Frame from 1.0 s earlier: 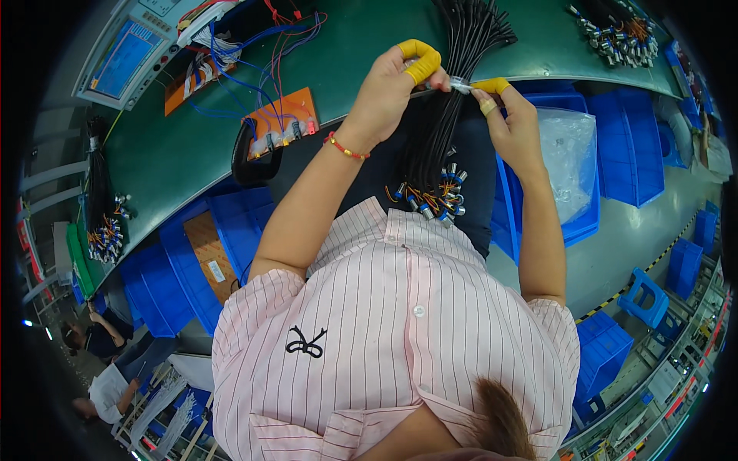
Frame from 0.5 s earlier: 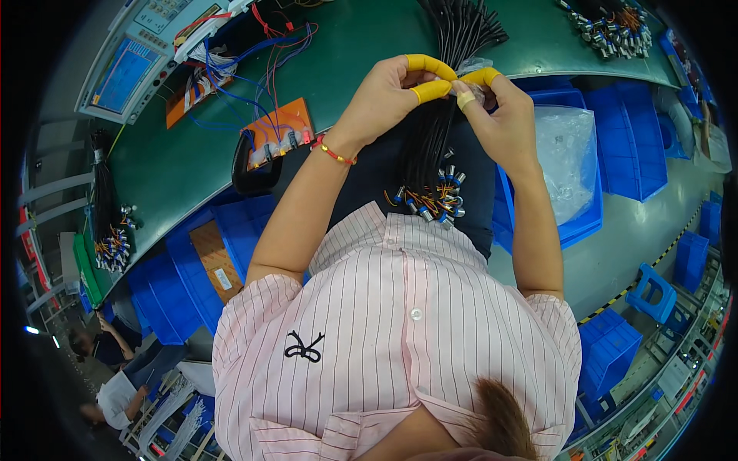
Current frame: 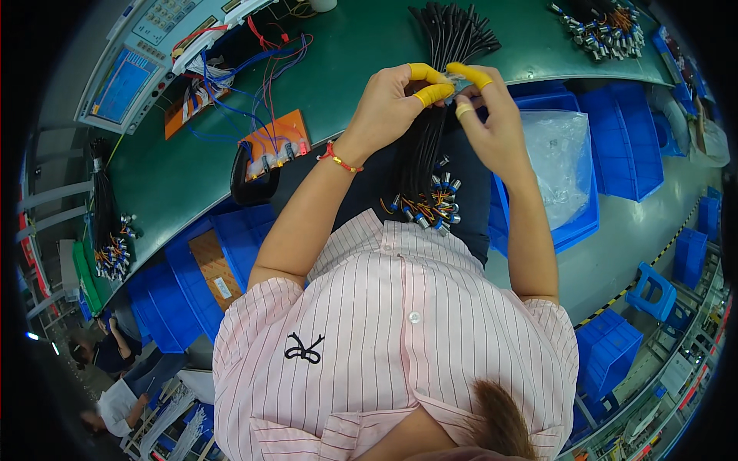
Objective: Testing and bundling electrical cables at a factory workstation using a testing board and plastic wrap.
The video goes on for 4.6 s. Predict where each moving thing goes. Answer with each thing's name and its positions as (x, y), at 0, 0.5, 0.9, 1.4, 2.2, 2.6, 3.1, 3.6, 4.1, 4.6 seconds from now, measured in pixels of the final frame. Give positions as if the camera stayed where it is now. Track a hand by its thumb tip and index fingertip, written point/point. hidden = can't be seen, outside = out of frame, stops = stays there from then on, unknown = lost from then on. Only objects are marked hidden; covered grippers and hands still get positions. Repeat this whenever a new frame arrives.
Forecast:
black cable bundle with metal connectors: (432, 121) (431, 124) (429, 127) (431, 118) (432, 128) (439, 118) (436, 121) (564, 78) outside outside
clear plastic wrap tie: (457, 84) (447, 99) (442, 100) (438, 95) (439, 96) (445, 87) (442, 88) (565, 33) hidden hidden
left hand: (436, 92)/(445, 85) (435, 92)/(429, 87) (422, 103)/(424, 95) (422, 86)/(425, 79) (423, 114)/(428, 104) (432, 105)/(432, 98) (414, 126)/(417, 99) (370, 156)/(373, 134) (300, 161)/(299, 139) (127, 215)/(114, 217)
right hand: (463, 97)/(460, 77) (452, 114)/(458, 106) (454, 106)/(456, 96) (444, 87)/(435, 78) (453, 85)/(456, 78) (459, 74)/(462, 69) (434, 125)/(450, 109) (533, 91)/(534, 101) outside outside

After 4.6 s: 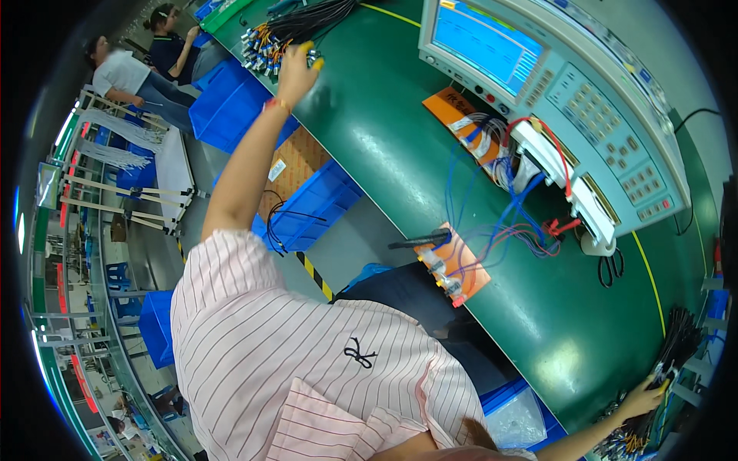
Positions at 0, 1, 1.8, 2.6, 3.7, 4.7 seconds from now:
black cable bundle with metal connectors: (660, 378) (651, 403) stops
black cable bundle with yellow tips: (309, 20) (312, 28) (194, 45) (432, 304) (428, 365) (462, 409)
clear plastic wrap strip: hidden hidden (107, 71) (470, 248) (439, 354) (532, 457)
left hand: (324, 60)/(316, 44) (363, 24)/(348, 7) (118, 57)/(134, 47) (430, 294)/(461, 288) (404, 386)/(421, 385) (455, 428)/(458, 415)
right hand: (654, 377)/(666, 385) (589, 394)/(596, 394) (590, 382)/(598, 378) (401, 339)/(420, 330) (462, 335)/(468, 333) outside

